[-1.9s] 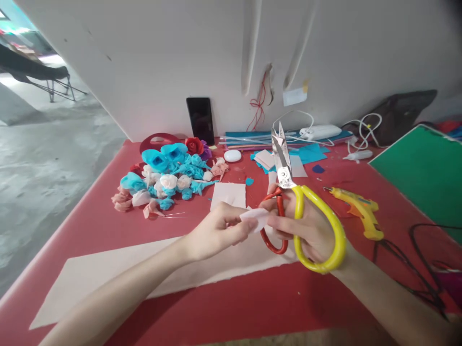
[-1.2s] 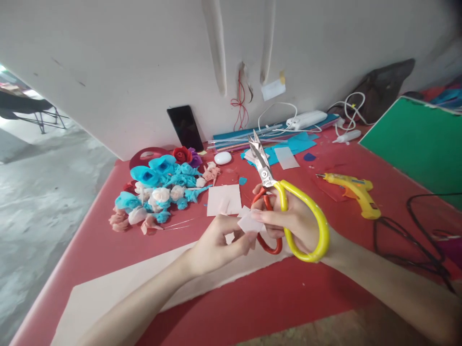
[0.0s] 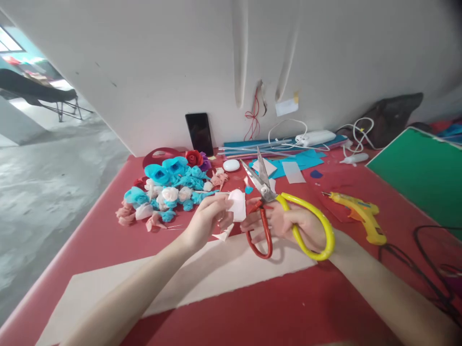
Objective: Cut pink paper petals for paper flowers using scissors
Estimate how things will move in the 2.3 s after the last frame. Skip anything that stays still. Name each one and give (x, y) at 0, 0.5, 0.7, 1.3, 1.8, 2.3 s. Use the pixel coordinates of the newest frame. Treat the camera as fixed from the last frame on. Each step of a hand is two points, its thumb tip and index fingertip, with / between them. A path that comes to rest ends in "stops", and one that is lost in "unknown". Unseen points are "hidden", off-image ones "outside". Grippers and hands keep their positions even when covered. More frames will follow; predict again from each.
scissors with red and yellow handles: (271, 199) (268, 226) (266, 227) (268, 231) (290, 204) (294, 205)
small stack of pink paper petals: (237, 205) (205, 174) (209, 176) (215, 180) (253, 218) (261, 232)
left hand: (233, 202)/(226, 218) (205, 178)/(207, 189) (205, 180)/(209, 190) (211, 183)/(216, 196) (249, 219)/(250, 243) (256, 239)/(259, 260)
right hand: (280, 229)/(254, 204) (268, 231)/(257, 252) (263, 233)/(252, 256) (265, 234)/(251, 254) (266, 224)/(268, 210) (269, 229)/(269, 217)

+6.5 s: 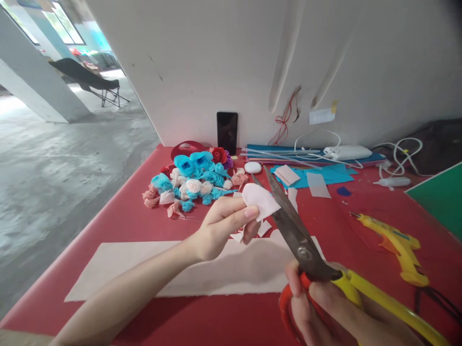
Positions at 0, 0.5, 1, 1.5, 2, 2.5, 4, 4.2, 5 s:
scissors with red and yellow handles: (315, 266) (334, 234) (350, 208) (351, 223) (314, 218) (300, 222) (340, 227) (345, 230) (360, 245)
small stack of pink paper petals: (260, 201) (258, 199) (276, 217) (290, 244) (282, 253) (281, 262) (288, 240) (291, 247) (303, 263)
left hand: (258, 208)/(246, 242) (256, 207)/(249, 233) (275, 226)/(267, 251) (290, 257)/(285, 271) (292, 255)/(273, 270) (285, 270)/(267, 289) (287, 244)/(284, 267) (288, 249)/(286, 271) (290, 261)/(305, 269)

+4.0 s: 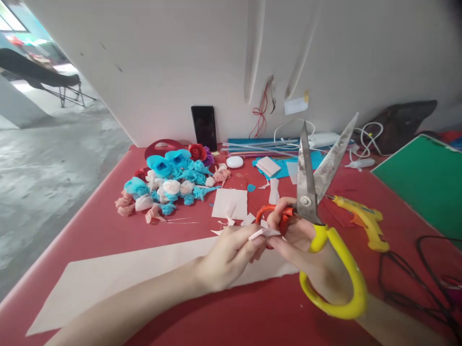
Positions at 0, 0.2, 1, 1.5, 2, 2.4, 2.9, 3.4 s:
scissors with red and yellow handles: (309, 213) (313, 216) (326, 228) (320, 228) (323, 226) (325, 228) (327, 231) (328, 233)
small stack of pink paper petals: (263, 233) (267, 239) (277, 253) (280, 249) (278, 255) (279, 255) (279, 256) (278, 260)
left hand: (262, 237)/(263, 259) (264, 241)/(265, 263) (265, 253)/(277, 259) (259, 246)/(282, 254) (263, 258)/(277, 268) (259, 254)/(274, 267) (264, 256)/(277, 261) (262, 256)/(275, 263)
right hand: (266, 236)/(277, 218) (266, 239)/(277, 219) (273, 241)/(290, 229) (265, 250)/(282, 229) (273, 260)/(285, 232) (273, 262)/(284, 231) (268, 254)/(282, 235) (275, 258)/(287, 234)

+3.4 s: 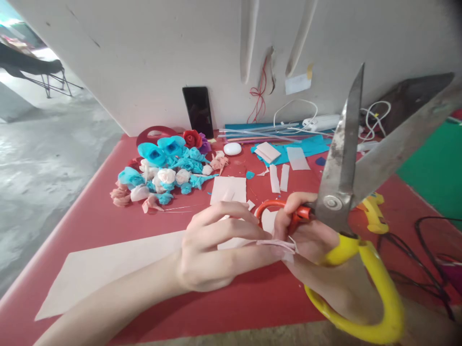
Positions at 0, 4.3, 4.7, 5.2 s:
left hand: (261, 243)/(276, 250) (266, 230)/(271, 255) (261, 239)/(266, 261) (262, 247)/(270, 263)

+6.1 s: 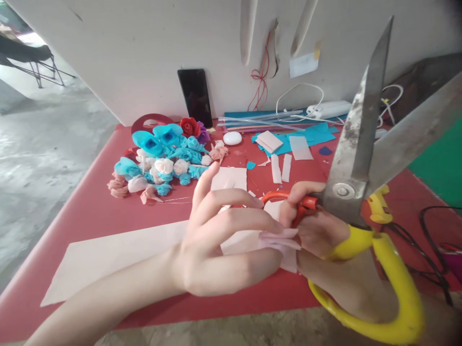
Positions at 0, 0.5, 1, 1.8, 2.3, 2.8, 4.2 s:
scissors with red and yellow handles: (346, 207) (336, 206) (324, 193) (285, 241) (278, 243) stops
small stack of pink paper petals: (280, 240) (277, 243) (270, 225) (235, 176) (255, 197) (252, 213) (236, 211)
square pink paper sheet: (230, 179) (230, 179) (230, 179) (230, 179) (230, 179) hidden (208, 155)
left hand: (266, 236)/(267, 260) (269, 245)/(291, 235) (259, 230)/(276, 217) (235, 173)/(230, 169) (254, 199)/(252, 191) unknown
right hand: (269, 241)/(295, 211) (272, 238)/(288, 211) (269, 222)/(281, 200) (319, 246)/(296, 246) (259, 203)/(256, 200) (257, 211)/(249, 213) (241, 206)/(232, 208)

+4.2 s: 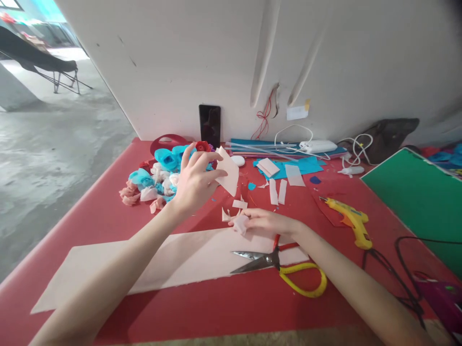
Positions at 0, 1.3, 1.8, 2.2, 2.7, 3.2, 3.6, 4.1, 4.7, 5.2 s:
small stack of pink paper petals: (240, 224) (241, 213) (232, 210) (254, 187) (264, 195) (244, 217) (245, 196) stops
square pink paper sheet: (227, 173) hidden hidden hidden (207, 232) (212, 248) (204, 237) (207, 238) stops
right hand: (245, 220)/(236, 221) (243, 215)/(243, 219) (238, 208)/(237, 206) (252, 196)/(252, 193) (268, 193)/(263, 193) (241, 214)/(248, 218) (248, 199)/(247, 200) stops

